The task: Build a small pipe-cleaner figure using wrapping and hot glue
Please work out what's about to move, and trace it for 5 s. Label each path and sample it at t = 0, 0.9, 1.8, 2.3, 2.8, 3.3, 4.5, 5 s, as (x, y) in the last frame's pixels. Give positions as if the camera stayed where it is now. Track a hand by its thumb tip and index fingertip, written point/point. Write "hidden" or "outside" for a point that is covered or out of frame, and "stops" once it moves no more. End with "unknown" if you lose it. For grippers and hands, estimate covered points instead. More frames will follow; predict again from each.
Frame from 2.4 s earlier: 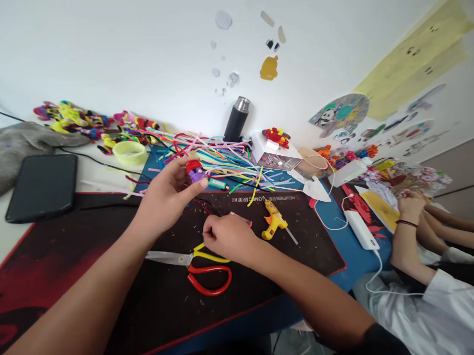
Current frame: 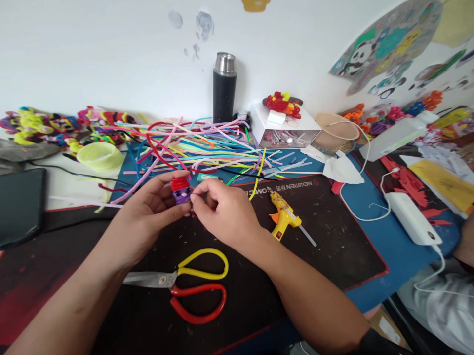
red and purple pipe-cleaner figure: (181, 189) (182, 191) (181, 190) (175, 186) (149, 174) (138, 170) (177, 192) (178, 193)
left hand: (198, 202)/(189, 176) (200, 206)/(191, 177) (197, 202)/(190, 176) (188, 201)/(184, 173) (165, 185)/(157, 162) (152, 177)/(146, 160) (189, 208)/(189, 176) (191, 209)/(190, 177)
right hand: (192, 199)/(192, 199) (190, 197)/(193, 200) (191, 196)/(193, 199) (195, 193)/(191, 196) (203, 185)/(209, 198) (208, 181)/(223, 207) (191, 203)/(183, 203) (192, 202)/(185, 204)

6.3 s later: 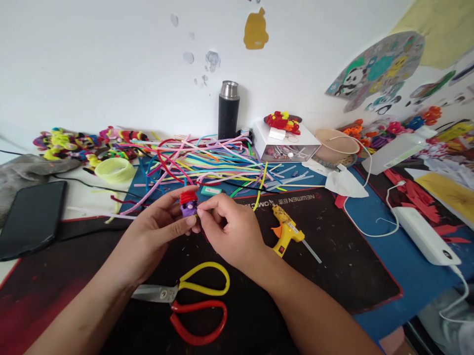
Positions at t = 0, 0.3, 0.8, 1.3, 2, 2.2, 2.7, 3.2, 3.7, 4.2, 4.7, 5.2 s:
left hand: (200, 216)/(198, 190) (204, 214)/(195, 186) (204, 215)/(193, 188) (204, 216)/(196, 190) (208, 223)/(198, 190) (207, 219)/(197, 191) (210, 222)/(198, 190) (203, 215)/(197, 186) (203, 211)/(199, 190) (202, 212)/(199, 190) (204, 211)/(199, 191) (202, 219)/(198, 187)
right hand: (200, 210)/(198, 215) (199, 211)/(198, 213) (199, 210)/(199, 211) (201, 215)/(202, 214) (200, 216)/(205, 217) (200, 215)/(206, 216) (201, 216)/(208, 217) (199, 216)/(207, 216) (199, 217)/(205, 218) (199, 218)/(206, 218) (198, 218)/(206, 219) (195, 213)/(198, 214)

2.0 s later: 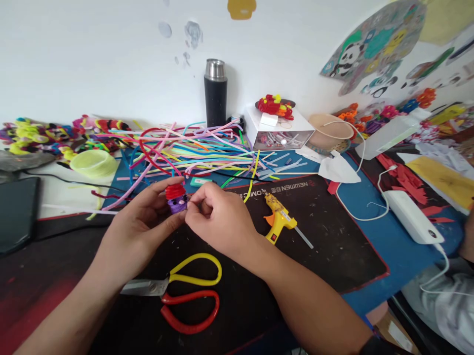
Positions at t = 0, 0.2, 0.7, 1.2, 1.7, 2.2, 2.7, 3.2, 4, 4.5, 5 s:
left hand: (194, 215)/(185, 181) (193, 211)/(184, 182) (196, 214)/(185, 182) (188, 207)/(183, 177) (187, 203)/(185, 181) (187, 204)/(184, 181) (188, 203)/(185, 182) (186, 210)/(183, 177) stops
right hand: (187, 208)/(192, 208) (187, 208)/(193, 208) (188, 208)/(195, 209) (187, 208)/(194, 208) (186, 209)/(193, 210) (186, 210)/(194, 210) (185, 210)/(194, 211) (181, 205)/(185, 206) (182, 203)/(186, 203) (184, 197)/(188, 201) (178, 201)/(186, 204)

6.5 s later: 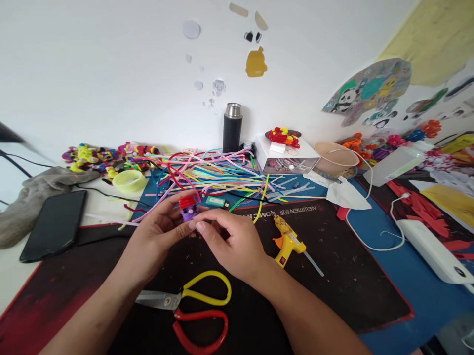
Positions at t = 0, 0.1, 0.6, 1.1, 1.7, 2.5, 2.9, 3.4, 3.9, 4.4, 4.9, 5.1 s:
red and purple pipe-cleaner figure: (188, 208) (188, 208) (187, 207) (194, 211) (196, 210) (194, 210) (190, 218) (193, 233) (198, 238) stops
left hand: (203, 217)/(198, 192) (203, 218)/(198, 193) (201, 217)/(196, 192) (206, 221)/(199, 198) (204, 220)/(200, 195) (203, 221)/(199, 197) (199, 226)/(196, 207) (195, 239)/(201, 225) (195, 245)/(202, 233) (196, 245)/(201, 234) (196, 247)/(201, 234) (197, 247)/(202, 227)
right hand: (196, 223)/(189, 223) (197, 222)/(192, 226) (204, 212)/(202, 205) (202, 220)/(198, 198) (202, 219)/(199, 200) (204, 218)/(201, 202) (233, 188)/(229, 189) (227, 219)/(223, 221) (220, 215)/(219, 214) (219, 217)/(217, 215) (206, 217)/(218, 220) (196, 226)/(211, 227)

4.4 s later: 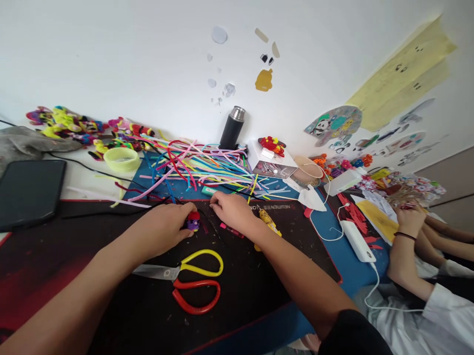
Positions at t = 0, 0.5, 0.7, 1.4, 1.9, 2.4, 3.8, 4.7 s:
left hand: (188, 229)/(194, 220) (189, 230)/(194, 219) (192, 230)/(197, 213) (205, 213)/(200, 220) (211, 214)/(199, 222) (131, 154)/(109, 166) (191, 225)/(203, 215) (192, 226)/(201, 217)
right hand: (212, 205)/(209, 205) (210, 202)/(215, 206) (206, 206)/(211, 210) (200, 212)/(205, 219) (202, 220)/(206, 224) (226, 207)/(229, 216) (199, 243)/(199, 245) (199, 243)/(195, 244)

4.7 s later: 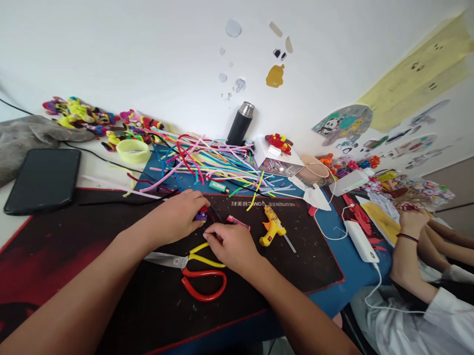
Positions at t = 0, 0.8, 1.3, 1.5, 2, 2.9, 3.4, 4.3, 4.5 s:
red and purple pipe-cleaner figure: (201, 214) (202, 202) (203, 202) (203, 201) (204, 200) (204, 202) (206, 199) (207, 191) (206, 185)
yellow hot glue gun: (273, 226) (273, 226) (273, 226) (273, 226) (273, 226) (270, 222) (277, 219) (259, 189) (254, 185)
left hand: (199, 219)/(208, 210) (205, 206)/(213, 196) (204, 206)/(211, 192) (204, 206)/(210, 191) (204, 205)/(209, 188) (208, 205)/(212, 189) (208, 203)/(214, 186) (206, 196)/(205, 175) (205, 193)/(204, 177)
right hand: (206, 235)/(202, 236) (207, 237)/(204, 238) (216, 235)/(211, 235) (218, 233)/(213, 235) (245, 239)/(242, 247) (262, 217)/(268, 245) (266, 220)/(274, 244) (257, 196)/(252, 206) (247, 188)/(244, 199)

